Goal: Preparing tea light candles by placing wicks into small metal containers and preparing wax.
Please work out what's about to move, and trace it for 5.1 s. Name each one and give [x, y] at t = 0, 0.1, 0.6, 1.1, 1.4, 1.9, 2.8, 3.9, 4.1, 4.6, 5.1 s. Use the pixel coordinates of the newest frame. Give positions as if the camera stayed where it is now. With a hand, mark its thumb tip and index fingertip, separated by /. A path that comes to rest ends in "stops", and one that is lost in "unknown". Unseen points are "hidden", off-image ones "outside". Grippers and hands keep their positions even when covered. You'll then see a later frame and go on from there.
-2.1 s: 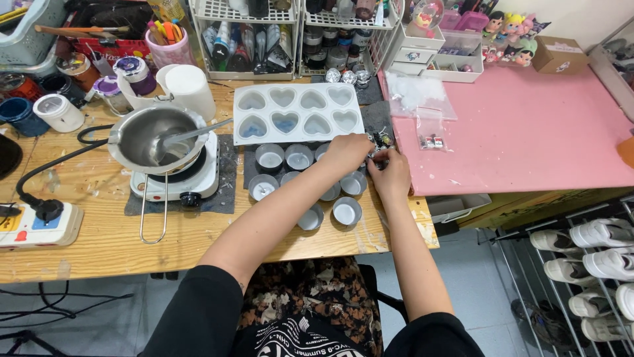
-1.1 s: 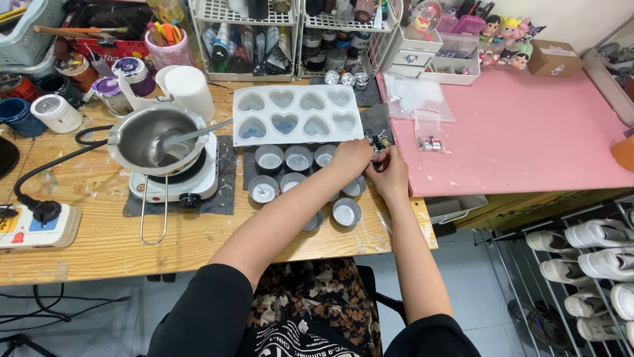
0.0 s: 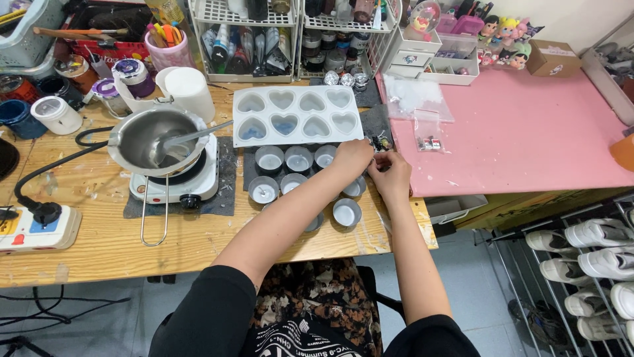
short candle wick with metal tab: hidden [379, 158] [380, 175] [329, 213] [315, 209] [269, 210] [262, 212] hidden hidden hidden hidden
short candle wick with metal tab: hidden hidden hidden hidden hidden hidden hidden hidden [380, 148] [380, 146] [345, 192]
left hand: [364, 158]/[364, 157] [363, 157]/[364, 156] [373, 175]/[373, 172] [323, 220]/[327, 207] [313, 221]/[316, 208] [258, 202]/[259, 190] [250, 206]/[252, 195] [359, 157]/[361, 154] [358, 157]/[361, 154] [369, 155]/[370, 146] [339, 196]/[340, 189]
right hand: [372, 162]/[377, 157] [377, 160]/[380, 157] [382, 178]/[385, 176] [345, 212]/[340, 211] [333, 213]/[332, 208] [284, 210]/[282, 203] [275, 217]/[277, 211] [375, 158]/[378, 153] [382, 150]/[383, 148] [387, 149]/[384, 147] [354, 196]/[356, 181]

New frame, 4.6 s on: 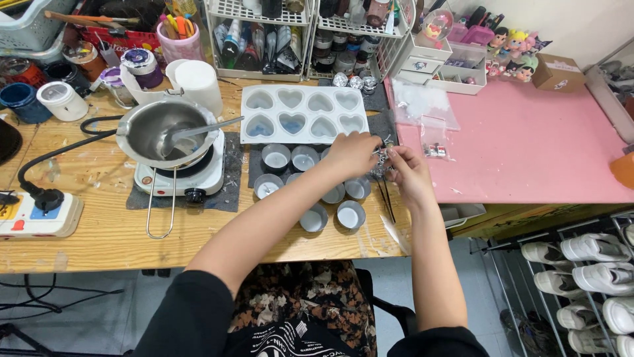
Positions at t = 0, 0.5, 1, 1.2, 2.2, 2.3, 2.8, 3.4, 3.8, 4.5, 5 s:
short candle wick with metal tab: [385, 151] [349, 195] [340, 215] [333, 220] [335, 223] [326, 229] [320, 249] [323, 228] [317, 224] [323, 188] [324, 187]
left hand: [374, 159]/[375, 150] [346, 198]/[347, 191] [333, 222]/[331, 211] [339, 234]/[337, 204] [300, 225]/[300, 208] [318, 241]/[320, 222] [314, 255]/[316, 244] [324, 237]/[324, 223] [317, 233]/[314, 221] [293, 205]/[293, 194] [293, 206]/[293, 194]
right hand: [392, 153]/[389, 151] [360, 199]/[363, 184] [349, 220]/[352, 209] [344, 229]/[347, 215] [344, 229]/[344, 219] [340, 233]/[339, 225] [315, 262]/[314, 246] [330, 234]/[331, 226] [332, 230]/[332, 223] [330, 191]/[334, 187] [330, 191]/[333, 188]

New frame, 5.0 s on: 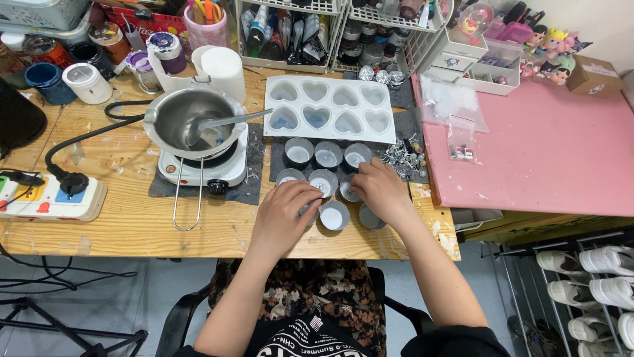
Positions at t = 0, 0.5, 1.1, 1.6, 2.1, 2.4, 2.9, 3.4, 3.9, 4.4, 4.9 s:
short candle wick with metal tab: hidden hidden hidden [410, 159] [417, 166] [402, 180] [381, 190] stops
left hand: [318, 206]/[318, 194] [351, 183]/[350, 173] [395, 158]/[393, 159] [391, 158]/[392, 157] [417, 177]/[419, 167] [405, 189]/[405, 181] [358, 201]/[355, 177] [357, 200]/[354, 179] [377, 171]/[378, 158] [393, 153]/[398, 150] [390, 153]/[390, 152]
right hand: [353, 192]/[356, 188] [411, 162]/[414, 156] [408, 169]/[412, 159] [411, 168]/[414, 157] [424, 171]/[423, 166] [414, 185]/[414, 182] [384, 191]/[386, 189] [384, 193]/[383, 190] [443, 150]/[445, 148] [419, 139]/[415, 130] [416, 141]/[415, 139]

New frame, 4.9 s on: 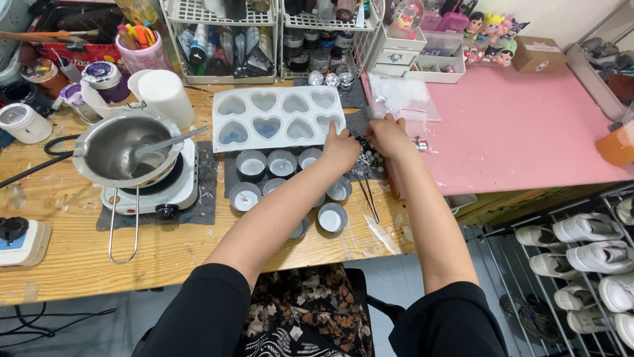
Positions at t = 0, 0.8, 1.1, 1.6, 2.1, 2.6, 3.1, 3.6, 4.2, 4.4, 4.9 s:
short candle wick with metal tab: hidden [357, 168] [330, 188] [294, 222] [294, 223] [296, 220] [301, 220] [297, 222] stops
left hand: [349, 152]/[350, 151] [349, 169]/[351, 160] [318, 190]/[325, 186] [261, 209]/[260, 199] [248, 217]/[249, 207] [280, 232]/[279, 213] [292, 230]/[289, 221] [291, 229]/[291, 219] [271, 227]/[265, 202] [268, 229]/[262, 205] [268, 229]/[262, 207]
right hand: [372, 137]/[371, 135] [355, 177]/[358, 166] [334, 192]/[337, 188] [293, 230]/[293, 223] [292, 228]/[293, 222] [295, 223]/[298, 217] [300, 224]/[301, 216] [296, 227]/[297, 221] [291, 228]/[293, 222] stops

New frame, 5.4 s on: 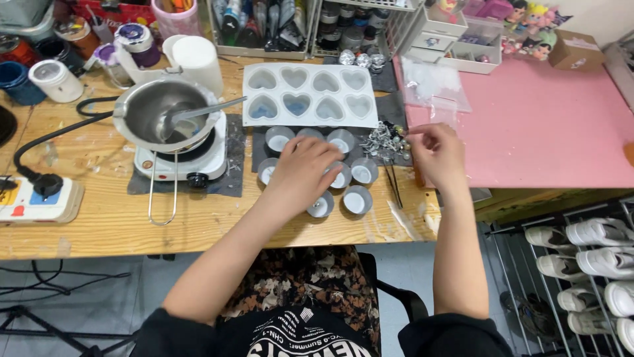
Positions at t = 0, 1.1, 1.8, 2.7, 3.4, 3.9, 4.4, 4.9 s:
left hand: [339, 171]/[339, 157] [369, 152]/[372, 147] [377, 144]/[377, 139] [384, 137]/[386, 129] [380, 124]/[383, 120] [382, 132]/[381, 125] [399, 139]/[399, 132] [395, 127]/[381, 136]
right hand: [413, 134]/[415, 130] [393, 146]/[395, 143] [391, 150]/[395, 142] [402, 135]/[405, 133] [396, 140]/[403, 132] [397, 143]/[403, 134] [405, 141]/[414, 128] [396, 145]/[403, 138]

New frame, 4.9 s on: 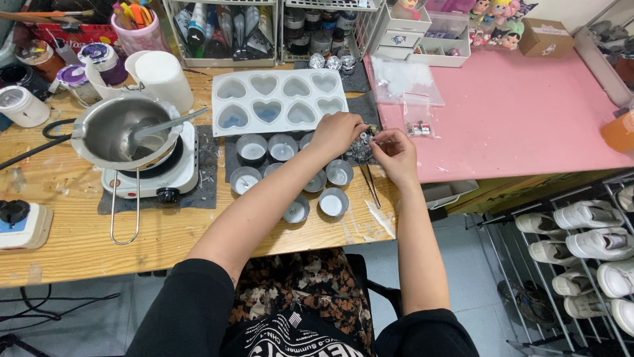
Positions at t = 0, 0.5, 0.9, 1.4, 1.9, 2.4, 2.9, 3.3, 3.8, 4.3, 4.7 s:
short candle wick with metal tab: [371, 140] [372, 143] [377, 143] [375, 139] [363, 171] [317, 214] [313, 222] [323, 219] [323, 222] [330, 199] [330, 198]
left hand: [367, 127]/[355, 136] [367, 125]/[359, 129] [349, 115]/[344, 118] [373, 130]/[372, 128] [361, 177]/[356, 171] [315, 229]/[315, 210] [310, 228]/[311, 214] [317, 226]/[318, 215] [317, 228]/[320, 217] [300, 225]/[296, 199] [294, 228]/[292, 204]
right hand: [371, 144]/[377, 137] [370, 145]/[377, 139] [377, 144]/[383, 141] [377, 144]/[379, 137] [368, 178]/[371, 171] [323, 224]/[315, 220] [311, 227]/[316, 212] [329, 223]/[329, 215] [331, 225]/[330, 218] [332, 199]/[336, 194] [332, 200]/[335, 197]

